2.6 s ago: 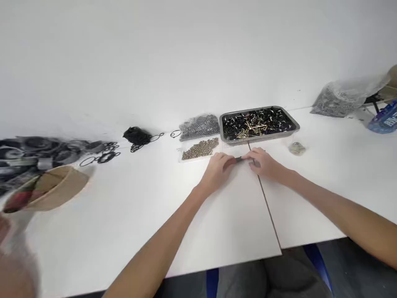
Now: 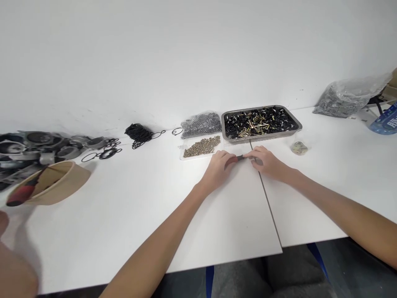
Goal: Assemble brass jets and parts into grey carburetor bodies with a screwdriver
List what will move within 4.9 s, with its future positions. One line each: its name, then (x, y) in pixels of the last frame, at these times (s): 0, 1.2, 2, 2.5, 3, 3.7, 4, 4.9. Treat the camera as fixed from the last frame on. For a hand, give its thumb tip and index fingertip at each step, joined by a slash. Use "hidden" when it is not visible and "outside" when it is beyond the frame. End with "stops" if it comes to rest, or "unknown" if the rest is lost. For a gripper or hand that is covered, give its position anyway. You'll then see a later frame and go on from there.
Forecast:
right hand: (253, 160)/(241, 158) (253, 162)/(242, 158) (254, 162)/(243, 159) (253, 162)/(243, 159) (252, 161)/(242, 159) (254, 163)/(245, 166) stops

